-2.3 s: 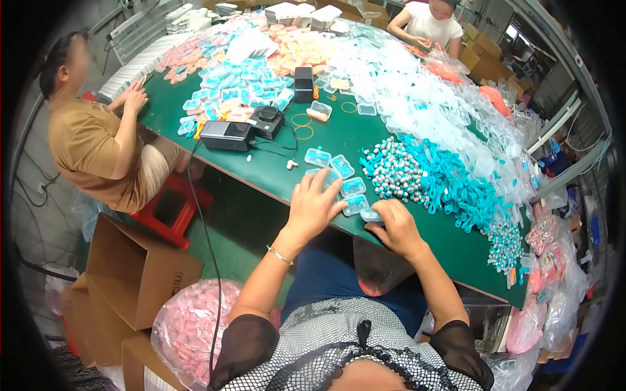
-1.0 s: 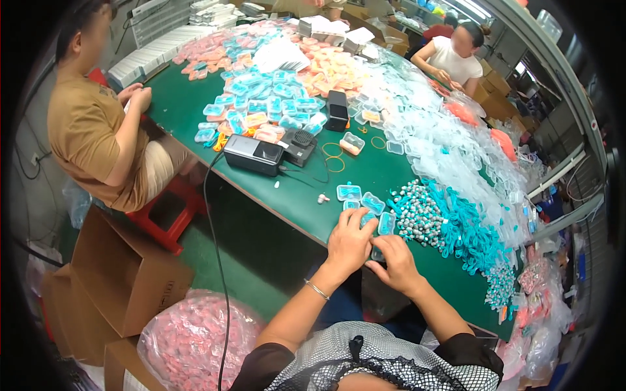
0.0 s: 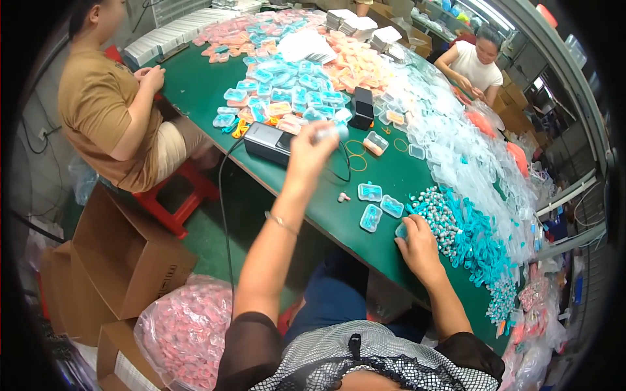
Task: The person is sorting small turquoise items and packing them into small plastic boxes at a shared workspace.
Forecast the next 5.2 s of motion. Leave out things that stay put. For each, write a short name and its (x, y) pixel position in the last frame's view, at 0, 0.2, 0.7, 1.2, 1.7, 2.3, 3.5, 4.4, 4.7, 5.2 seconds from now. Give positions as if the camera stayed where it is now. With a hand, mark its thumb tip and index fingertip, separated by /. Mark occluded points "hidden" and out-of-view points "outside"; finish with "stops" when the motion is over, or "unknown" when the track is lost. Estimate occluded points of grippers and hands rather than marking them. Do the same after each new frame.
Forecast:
clear box with turquoise contents: (402, 231) (403, 230) (398, 232) (442, 206) (386, 154) (315, 101) hidden hidden hidden hidden
clear box with turquoise contents: (371, 218) (371, 218) (371, 218) (364, 214) (367, 220) hidden (280, 71) hidden hidden hidden
left hand: (340, 141)/(337, 130) (300, 66)/(293, 66) (371, 163)/(372, 142) (374, 239)/(377, 219) (375, 237)/(379, 223) (373, 235)/(379, 220) (294, 65)/(280, 65) (381, 204)/(388, 186) stops
right hand: (399, 240)/(406, 219) (400, 240)/(408, 218) (393, 243)/(400, 221) (433, 213)/(439, 195) (490, 153)/(496, 152) (319, 110)/(322, 99) (420, 277)/(419, 273) (414, 277)/(414, 273) stops

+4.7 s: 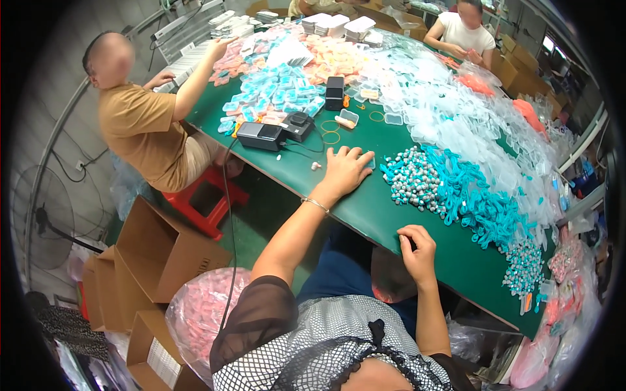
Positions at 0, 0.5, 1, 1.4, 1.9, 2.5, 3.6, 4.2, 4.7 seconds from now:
clear box with turquoise contents: (369, 163) (365, 164) (400, 144) (339, 105) (273, 77) hidden hidden hidden hidden
bunch of empty clear boxes: hidden hidden hidden hidden hidden hidden (440, 101) (445, 98) (410, 122)
left hand: (370, 171)/(371, 154) (366, 174)/(367, 157) (399, 152)/(400, 134) (343, 113)/(337, 97) (279, 83)/(271, 73) (299, 87)/(292, 75) (451, 112)/(448, 103) (464, 106)/(456, 98) (441, 123)/(436, 112)
right hand: (402, 237)/(401, 233) (398, 238)/(397, 235) (400, 239)/(399, 236) (402, 240)/(401, 236) (405, 243)/(403, 238) (406, 240)/(404, 236) (392, 241)/(392, 237) stops

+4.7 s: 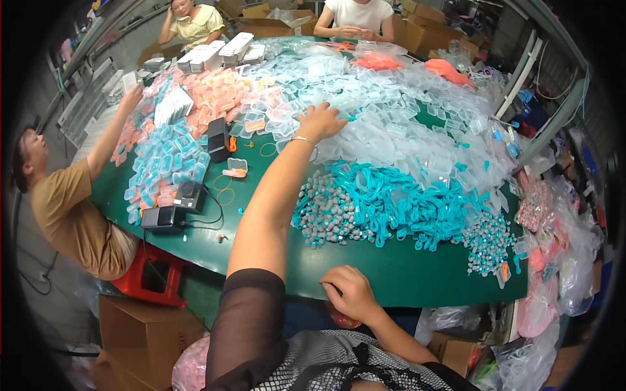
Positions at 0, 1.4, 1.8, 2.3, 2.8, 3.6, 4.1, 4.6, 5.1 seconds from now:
clear hinged plastic box: hidden hidden hidden hidden hidden (330, 259) (376, 276) (375, 281) (384, 286)
clear hinged plastic box: hidden hidden hidden hidden hidden (350, 232) (398, 250) (416, 267) (420, 269)
bunch of empty clear boxes: (311, 135) (268, 191) stops
left hand: (344, 124)/(336, 113) (361, 114)/(359, 101) (353, 135)/(358, 127) (339, 138)/(348, 131) (315, 128)/(327, 115) (333, 232)/(331, 220) (361, 261)/(362, 246) (366, 278)/(369, 267) (385, 274)/(373, 262)
right hand: (325, 285)/(324, 282) (325, 292)/(323, 287) (330, 288)/(328, 285) (329, 278)/(326, 276) (329, 276)/(328, 274) (344, 263)/(368, 229) (393, 256)/(405, 231) (415, 269)/(419, 243) (409, 281)/(418, 263)

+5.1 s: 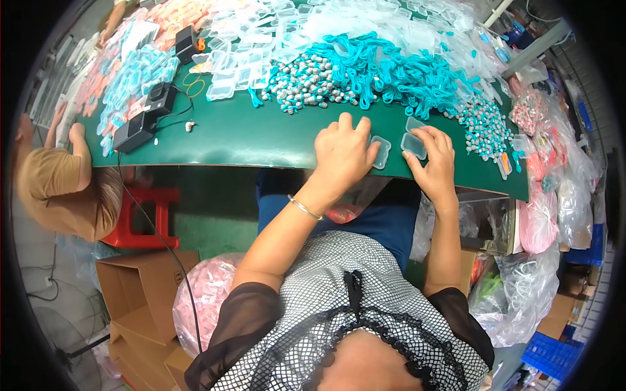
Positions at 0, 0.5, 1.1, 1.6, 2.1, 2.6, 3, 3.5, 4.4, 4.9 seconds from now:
clear hinged plastic box: (377, 152) (361, 142) (361, 142) (361, 142) (361, 142) (361, 142) (361, 142) (360, 141) (348, 142) (349, 142)
turquoise and grey earplug: hidden hidden (292, 108) (292, 127) (312, 132) (335, 139) (353, 149) (352, 151) (346, 156) (346, 156)
turquoise and grey earplug: hidden hidden hidden (470, 144) (462, 151) (379, 152) (364, 153) (362, 154) (356, 156) (356, 156)
coiled turquoise cord: hidden hidden hidden hidden hidden (364, 97) (364, 97) (364, 97) (372, 103) (346, 148)
left hand: (376, 145)/(361, 130) (321, 129)/(315, 124) (289, 110)/(284, 105) (285, 127)/(290, 120) (301, 133)/(299, 126) (334, 142)/(334, 134) (350, 151)/(350, 142) (352, 159)/(351, 139) (346, 167)/(340, 138) (346, 166)/(341, 138)
right hand: (405, 155)/(412, 133) (383, 151)/(375, 139) (386, 149)/(381, 140) (468, 150)/(469, 144) (463, 154)/(463, 147) (381, 157)/(382, 149) (366, 159)/(369, 153) (364, 157)/(367, 153) (378, 115)/(380, 104) (361, 148)/(356, 139)

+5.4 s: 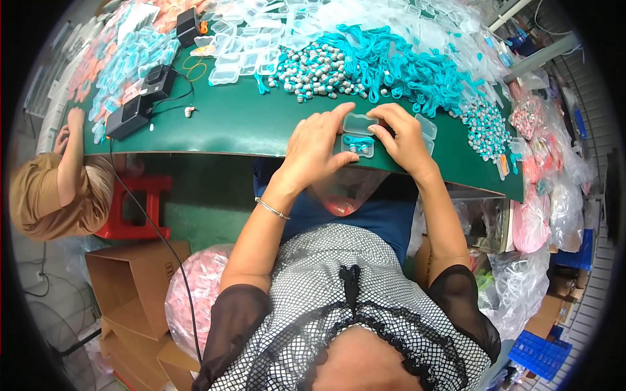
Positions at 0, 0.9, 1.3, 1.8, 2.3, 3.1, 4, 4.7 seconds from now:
clear hinged plastic box: (359, 137) (324, 133) (273, 127) stops
clear hinged plastic box: (425, 135) (425, 135) (407, 137) (372, 129) (373, 132) (377, 137) (374, 132) (370, 135)
coiled turquoise cord: (358, 141) (325, 129) (274, 122) stops
turquoise and grey earplug: hidden hidden hidden hidden (274, 83) (336, 117) (364, 145) (361, 150)
turquoise and grey earplug: hidden hidden hidden hidden hidden (469, 138) (374, 147) (373, 150)
left hand: (354, 157)/(352, 119) (316, 141)/(315, 125) (250, 116)/(248, 106) (266, 85)/(254, 86) (272, 87)/(270, 81) (332, 120)/(334, 111) (366, 145)/(362, 139) (362, 158)/(360, 135)
right hand: (372, 129)/(371, 115) (364, 149)/(364, 125) (397, 150)/(400, 133) (361, 151)/(363, 130) (362, 155)/(363, 134) (470, 142)/(473, 137) (385, 151)/(382, 145) (372, 106)/(379, 96)

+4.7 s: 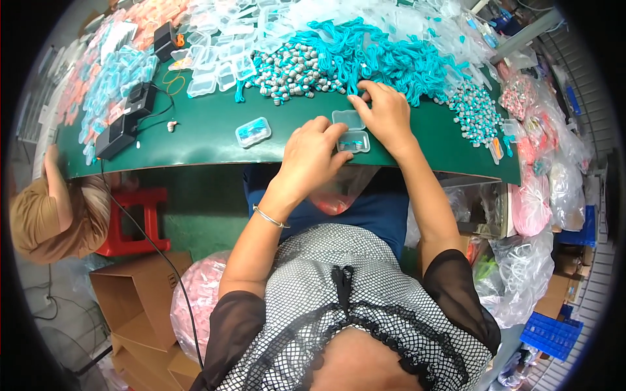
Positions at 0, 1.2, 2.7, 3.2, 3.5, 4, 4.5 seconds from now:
clear hinged plastic box: (350, 131) (344, 132) (253, 131) stops
clear hinged plastic box: (233, 71) (233, 71) (226, 76) (315, 100) (341, 127) (351, 125) (344, 125)
coiled turquoise cord: (353, 90) (252, 128) stops
turquoise and grey earplug: hidden hidden hidden hidden hidden (270, 88) (315, 122)
left hand: (346, 155)/(342, 132) (341, 157)/(336, 132) (231, 85)/(226, 78) (285, 112)/(289, 109) (300, 116)/(308, 100) (269, 90)/(265, 88) (316, 124)/(317, 116)
right hand: (353, 100)/(359, 90) (362, 120)/(357, 107) (374, 119)/(371, 114) (345, 125)/(337, 111) (353, 152)/(349, 145) (375, 144)/(372, 138) (459, 128)/(461, 124)

